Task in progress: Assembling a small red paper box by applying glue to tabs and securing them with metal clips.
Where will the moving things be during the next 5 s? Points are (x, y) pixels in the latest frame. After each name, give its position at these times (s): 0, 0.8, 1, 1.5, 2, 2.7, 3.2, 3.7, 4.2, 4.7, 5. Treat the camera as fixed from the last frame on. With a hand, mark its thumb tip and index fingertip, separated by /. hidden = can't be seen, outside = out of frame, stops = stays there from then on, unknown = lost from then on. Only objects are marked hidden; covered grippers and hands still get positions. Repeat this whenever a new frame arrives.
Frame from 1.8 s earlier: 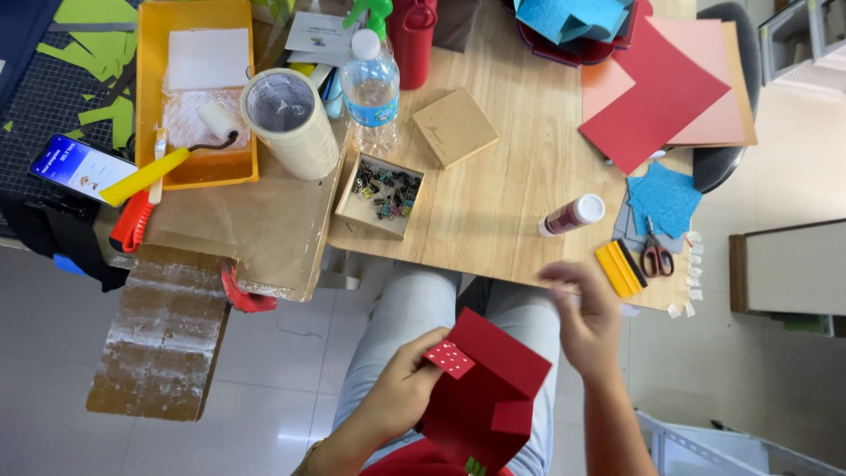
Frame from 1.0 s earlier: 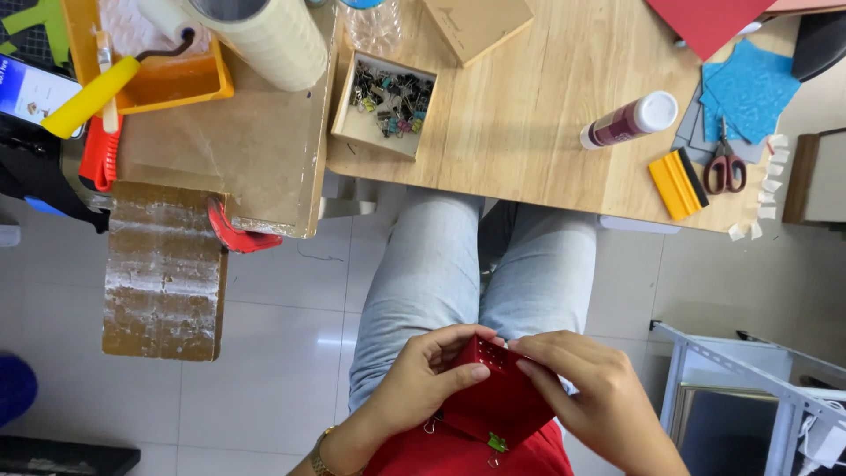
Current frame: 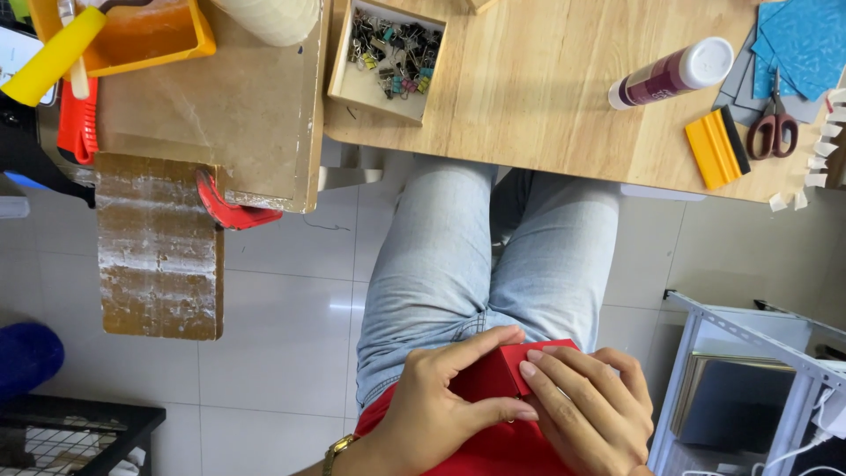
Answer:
red paper box: (509, 372) (520, 379) (530, 384) (527, 392) (516, 330) (524, 325) (529, 322) (525, 286) (521, 283) (530, 286) (528, 289)
left hand: (531, 415)/(518, 330) (524, 398)/(530, 352) (508, 380)/(524, 378) (522, 455)/(560, 355) (537, 406)/(539, 299) (517, 362)/(522, 355) (511, 351)/(520, 346) (525, 348)/(508, 305) (520, 343)/(503, 299) (521, 348)/(512, 329) (525, 340)/(522, 338)
right hand: (527, 383)/(525, 366) (539, 394)/(532, 376) (545, 402)/(530, 385) (557, 419)/(542, 409) (550, 363)/(515, 357) (528, 349)/(517, 355) (523, 349)/(509, 348) (518, 328)/(516, 341) (516, 326)/(522, 359) (518, 330)/(522, 355) (512, 324)/(517, 345)

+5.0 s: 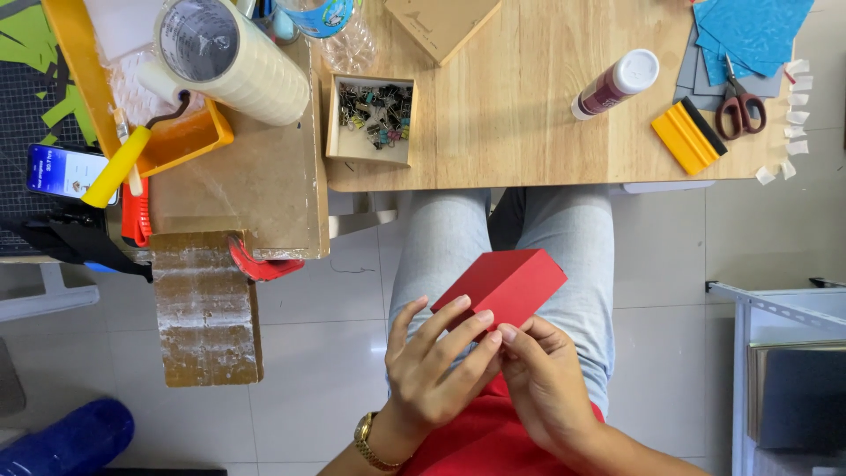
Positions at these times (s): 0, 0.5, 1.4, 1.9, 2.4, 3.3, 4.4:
red paper box: (505, 294) (509, 299) (478, 310) (472, 327) (470, 325) (456, 344) (445, 335)
left hand: (501, 337)/(497, 336) (452, 313)/(459, 303) (477, 365)/(491, 335) (467, 362)/(458, 363) (454, 353)/(459, 362) (442, 349)/(448, 344) (453, 370)/(451, 370)
right hand: (503, 328)/(509, 347) (502, 329)/(496, 330) (489, 368)/(497, 367) unknown

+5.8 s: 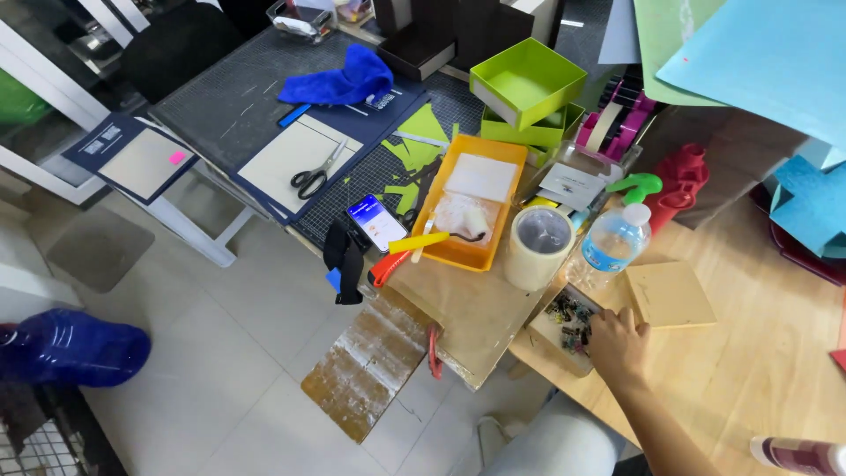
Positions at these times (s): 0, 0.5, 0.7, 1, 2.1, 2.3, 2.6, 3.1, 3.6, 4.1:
gold metal binder clip: hidden hidden (590, 325) (597, 385) outside outside outside outside outside outside
right hand: (608, 334)/(601, 333) (604, 338)/(598, 351) (593, 332)/(589, 334) (603, 395)/(604, 394) outside outside outside outside outside outside

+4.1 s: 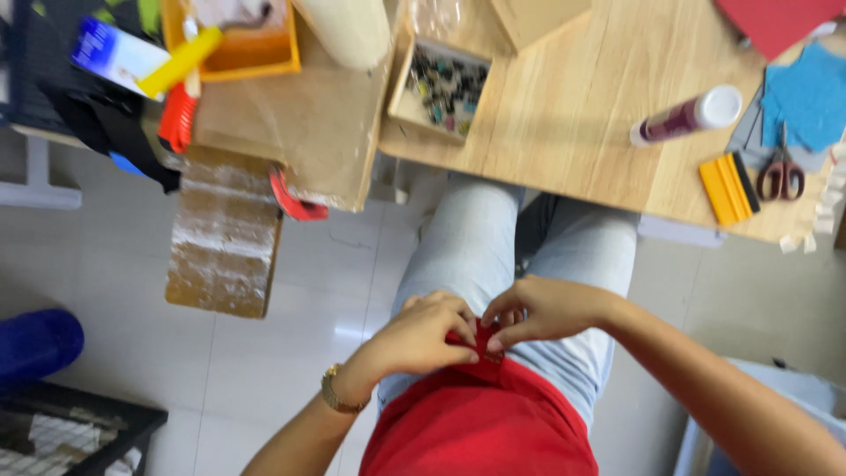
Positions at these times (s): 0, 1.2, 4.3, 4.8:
red paper box: (478, 340) (529, 226) hidden hidden
purple glue bottle: (686, 116) (686, 116) (686, 116) (709, 116)
gold metal binder clip: (492, 354) (588, 268) hidden hidden
left hand: (478, 360)/(474, 355) (440, 239)/(430, 170) unknown
right hand: (492, 350)/(483, 333) (552, 285)/(559, 281) (660, 152)/(735, 119) (675, 116)/(723, 110)

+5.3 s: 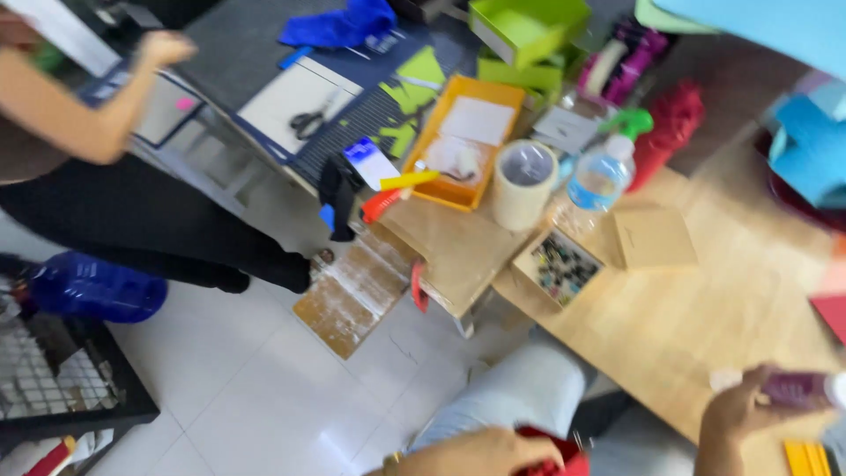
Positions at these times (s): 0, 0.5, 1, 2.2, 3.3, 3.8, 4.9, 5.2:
red paper box: (553, 454) (576, 415) (600, 440) (632, 464) (637, 464) (639, 460) stops
purple glue bottle: (797, 390) outside outside outside outside outside outside outside
left hand: outside/(561, 471) (552, 452)/(569, 448) (590, 471)/(623, 449) outside/(654, 449) outside/(657, 449) outside/(656, 445) outside/(649, 439) outside/(649, 441)
right hand: (774, 360)/(838, 402) outside/(719, 444) outside outside outside outside outside outside

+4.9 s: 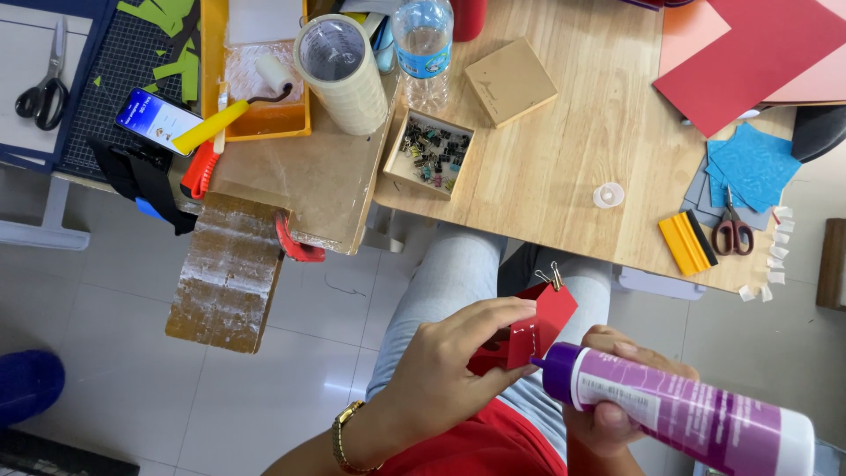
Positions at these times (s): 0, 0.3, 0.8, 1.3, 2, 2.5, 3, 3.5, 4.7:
red paper box: (529, 329) (532, 329) (530, 331) (530, 335) (531, 331) (531, 338) (511, 332) (484, 326) (509, 368)
purple glue bottle: (681, 407) (673, 412) (663, 397) (671, 388) (662, 404) (678, 390) (766, 345) (666, 187) (637, 182)
gold metal binder clip: (554, 279) (559, 279) (554, 285) (555, 288) (553, 284) (556, 291) (536, 283) (497, 273) (531, 299)
left hand: (537, 367)/(533, 310) (535, 366)/(535, 310) (532, 366)/(540, 314) (539, 375)/(539, 317) (535, 369)/(535, 315) (538, 382)/(539, 319) (517, 370)/(516, 312) (500, 371)/(501, 314) (512, 405)/(518, 343)
right hand: (606, 405)/(644, 369) (596, 407)/(618, 360) (589, 389)/(640, 366) (597, 379)/(651, 353) (587, 400)/(631, 376) (604, 383)/(657, 358) (688, 300)/(697, 331) (635, 182)/(658, 187) (597, 195)/(640, 193)

